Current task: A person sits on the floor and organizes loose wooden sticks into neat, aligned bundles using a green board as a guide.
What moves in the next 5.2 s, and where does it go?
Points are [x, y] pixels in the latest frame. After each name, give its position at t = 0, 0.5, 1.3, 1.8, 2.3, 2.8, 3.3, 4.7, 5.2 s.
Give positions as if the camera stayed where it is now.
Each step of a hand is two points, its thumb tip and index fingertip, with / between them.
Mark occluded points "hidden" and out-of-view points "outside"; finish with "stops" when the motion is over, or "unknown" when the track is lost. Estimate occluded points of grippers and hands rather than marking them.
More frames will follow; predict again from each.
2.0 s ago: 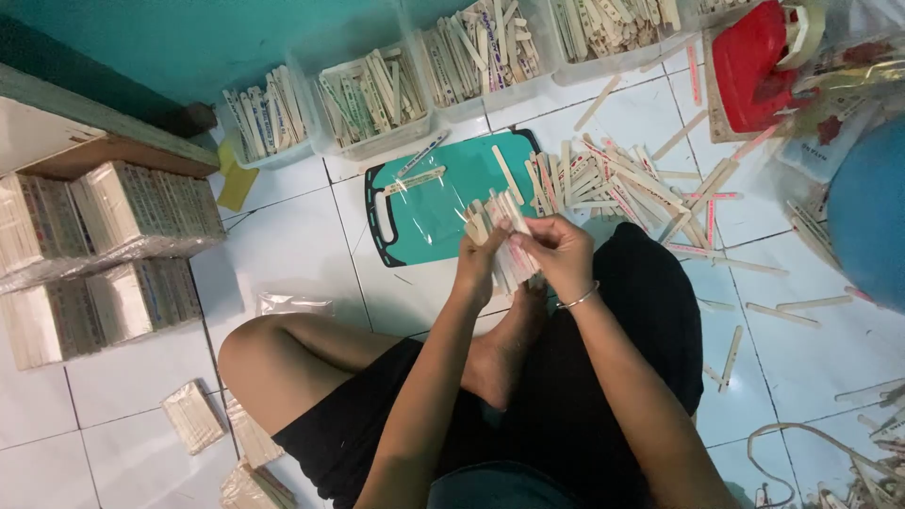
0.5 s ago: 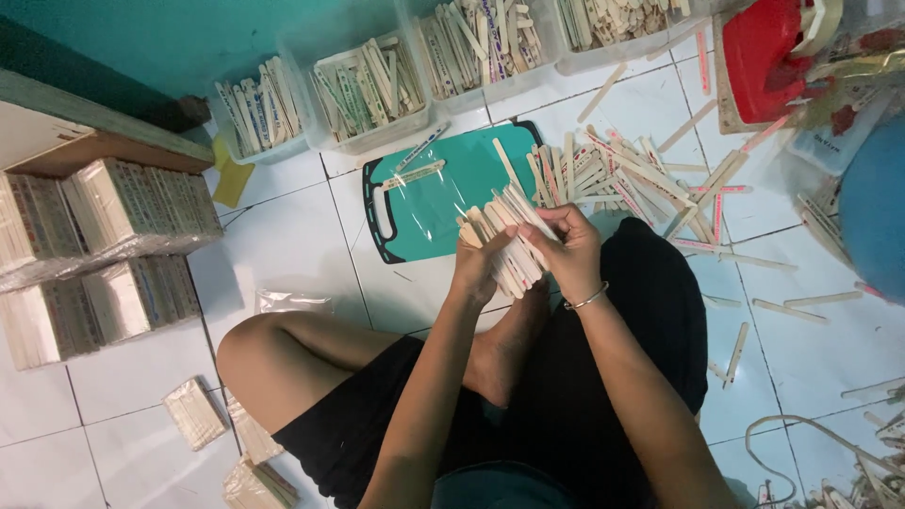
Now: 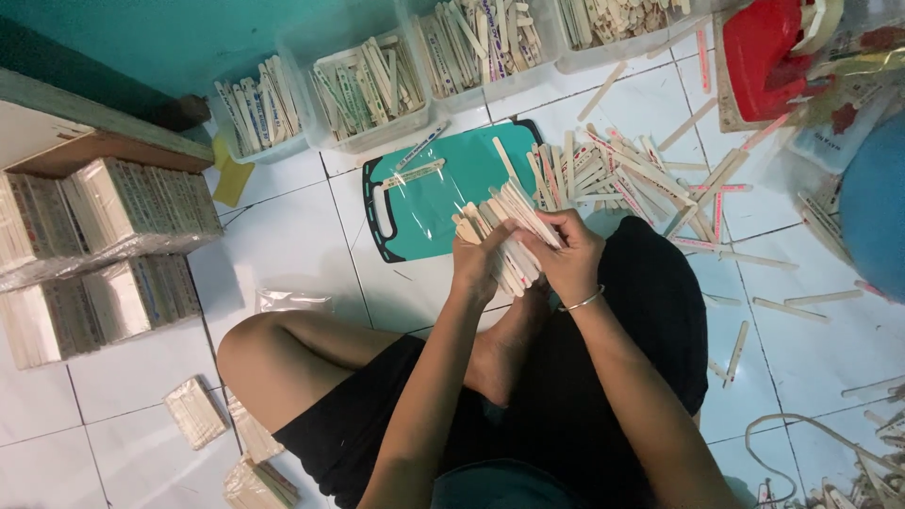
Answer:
bundle of wooden sticks: [509, 236] [511, 232] [514, 234] [516, 231] [515, 233] [518, 226] [532, 209] [604, 174] [610, 173]
left hand: [513, 225]/[497, 214] [505, 218]/[499, 211] [512, 220]/[500, 218] [512, 228]/[498, 226] [506, 228]/[497, 226] [505, 221]/[500, 217] [508, 184]/[502, 190] [584, 184]/[570, 191] [588, 179]/[570, 177]
right hand: [519, 232]/[537, 218] [513, 237]/[535, 218] [514, 231]/[539, 215] [514, 231]/[543, 208] [516, 237]/[544, 214] [512, 239]/[544, 211] [519, 236]/[560, 203] [581, 190]/[640, 168] [588, 188]/[651, 170]

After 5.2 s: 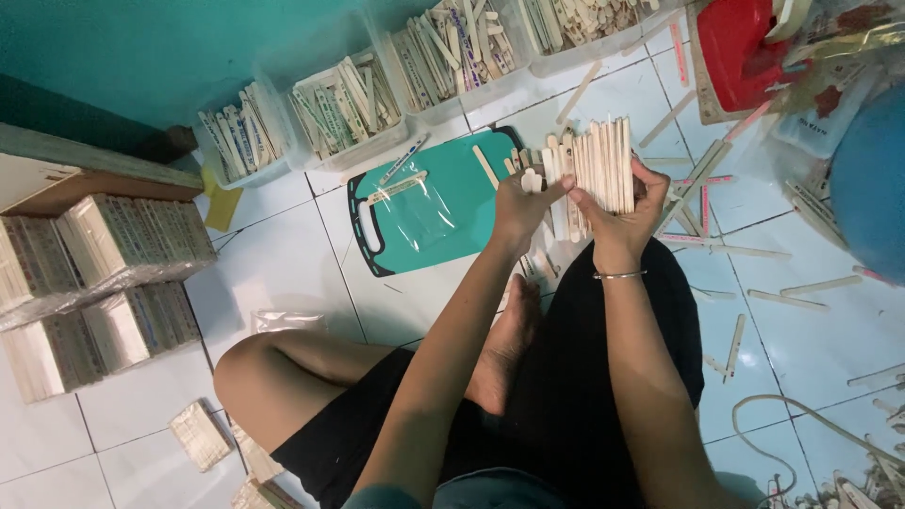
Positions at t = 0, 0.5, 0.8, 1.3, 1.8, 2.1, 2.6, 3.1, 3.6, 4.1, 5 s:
bundle of wooden sticks: [591, 173] [591, 172] [593, 172] [572, 181] [542, 190] [517, 195] [471, 218] [443, 229] [451, 228] [473, 218] [475, 221]
left hand: [570, 180]/[553, 179] [561, 177]/[557, 197] [569, 181]/[566, 185] [544, 200]/[543, 199] [528, 217]/[521, 200] [509, 217]/[507, 207] [455, 218]/[452, 209] [429, 212]/[427, 211] [467, 250]/[444, 201] [487, 243]/[467, 194] [487, 249]/[470, 200]
right hand: [569, 188]/[631, 167] [569, 191]/[629, 168] [576, 192]/[635, 170] [549, 209]/[601, 171] [526, 219]/[572, 182] [501, 227]/[540, 189] [471, 245]/[480, 196] [460, 250]/[439, 207] [537, 205]/[530, 199] [568, 146]/[561, 135] [483, 187]/[485, 188]

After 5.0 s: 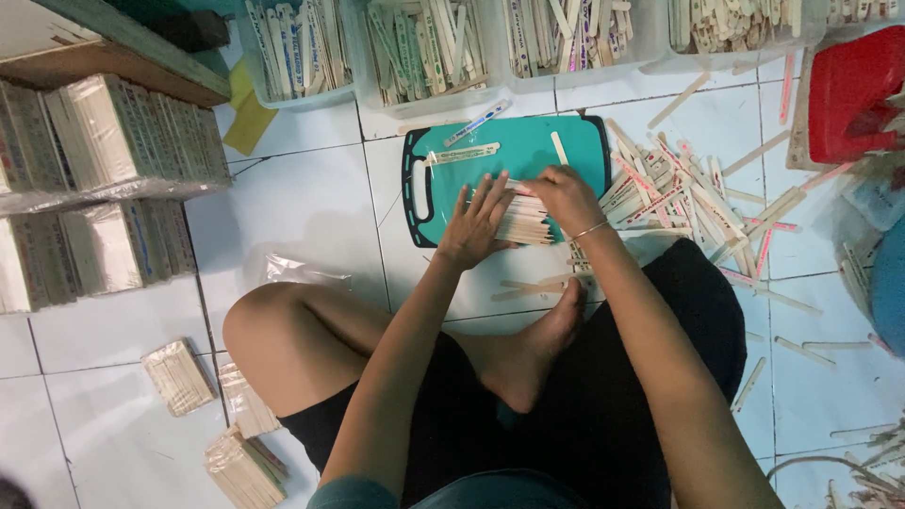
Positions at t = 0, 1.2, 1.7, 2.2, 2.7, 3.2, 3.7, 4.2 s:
bundle of wooden sticks: [509, 215] [490, 209] [496, 206] [529, 199] [509, 256] [511, 244] [505, 230] [493, 217]
clear plastic bag: [474, 205] [474, 205] [474, 205] [478, 219] [499, 215] [492, 215] [481, 215] [484, 218]
plain wooden stick: [526, 187] [559, 158] stops
left hand: [511, 247]/[509, 190] [513, 246]/[507, 184] [458, 237]/[458, 209] [453, 239]/[461, 223] [457, 222]/[453, 231] [460, 236]/[463, 226] [453, 241]/[465, 227] [459, 244]/[466, 226]
right hand: [530, 182]/[532, 184] [515, 201]/[506, 168] [505, 231]/[496, 186] [530, 232]/[530, 178] [517, 288]/[501, 232] [515, 269]/[503, 220] [504, 256]/[504, 206] [495, 246]/[491, 199]

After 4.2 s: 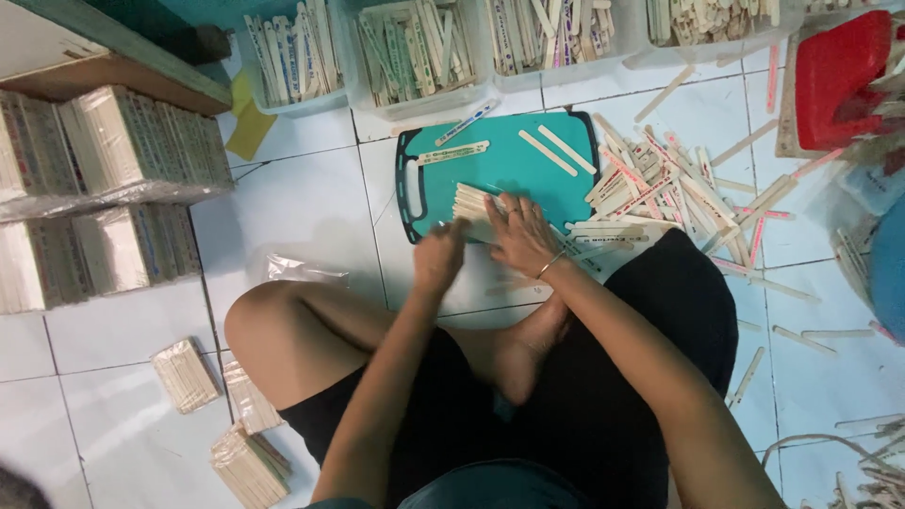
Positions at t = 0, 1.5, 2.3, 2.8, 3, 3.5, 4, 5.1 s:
bundle of wooden sticks: [489, 213] [475, 219] [473, 213] [473, 208] [476, 208] [475, 210] [472, 207] [463, 210]
left hand: [457, 242]/[464, 224] [467, 248]/[480, 202] [506, 242]/[495, 197] [498, 229]/[493, 190] [506, 239]/[499, 193] [498, 233]/[497, 192] stops
right hand: [492, 243]/[487, 196] outside [513, 217]/[514, 212] [520, 201]/[522, 183] [516, 191]/[521, 175] [526, 193]/[524, 173] [524, 199]/[522, 176] [487, 155]/[483, 147]

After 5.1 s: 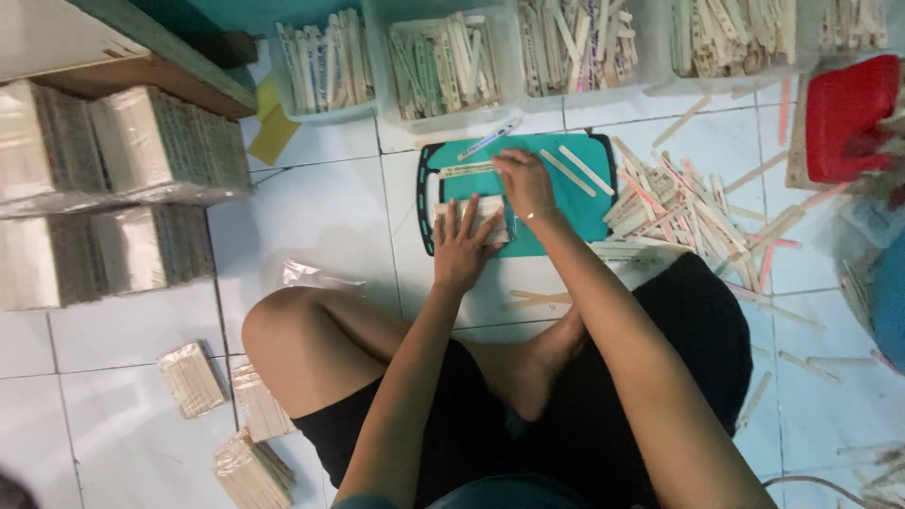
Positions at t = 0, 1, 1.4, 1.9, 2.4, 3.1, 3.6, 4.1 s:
bundle of wooden sticks: [471, 223] [469, 220] [469, 220] [469, 220] [471, 222] [473, 222] [485, 226] [490, 229]
clear plastic bag: [475, 223] [474, 218] [474, 218] [476, 218] [478, 220] [479, 221] [491, 225] [495, 228]
printed wooden stick: [478, 167] [533, 227] [520, 237] [522, 238] [525, 239] hidden hidden hidden
left hand: [499, 246]/[502, 211] [494, 241]/[488, 199] [496, 242]/[487, 200] [498, 241]/[486, 198] [497, 245]/[485, 200] [503, 248]/[482, 200] [511, 257]/[503, 204] [515, 262]/[507, 205]
right hand: [498, 171]/[493, 163] [563, 216]/[559, 217] [528, 234]/[531, 237] [568, 207]/[564, 203] [522, 239]/[525, 236] [695, 246]/[695, 231] [548, 241]/[546, 238] [546, 221]/[543, 226]

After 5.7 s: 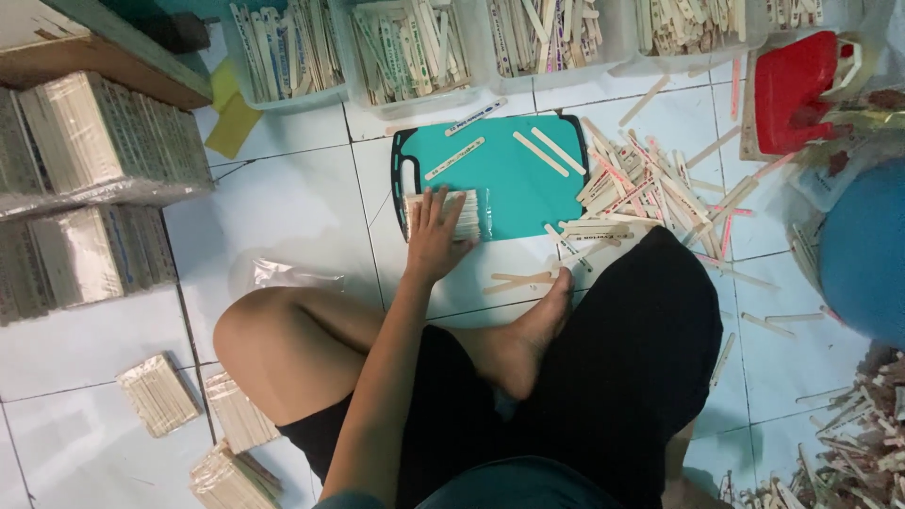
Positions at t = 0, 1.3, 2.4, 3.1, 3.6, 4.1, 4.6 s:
bundle of wooden sticks: [443, 216] [433, 214] [433, 215] [441, 218] [444, 201] [440, 198] [435, 200]
clear plastic bag: [450, 216] [439, 213] [440, 215] [446, 217] [449, 200] [445, 197] [441, 200]
printed wooden stick: [454, 158] [500, 209] [484, 202] hidden hidden hidden hidden
left hand: [473, 242]/[464, 195] [469, 239]/[442, 189] [470, 239]/[453, 194] [469, 247]/[469, 201] [439, 203]/[448, 190] [460, 208]/[457, 177] [461, 213]/[469, 185]
right hand: [864, 339]/[872, 342] [506, 214]/[502, 207] [493, 211]/[493, 204] [490, 200]/[491, 177] [482, 203]/[482, 180] [485, 203]/[485, 171] [519, 154]/[522, 140]

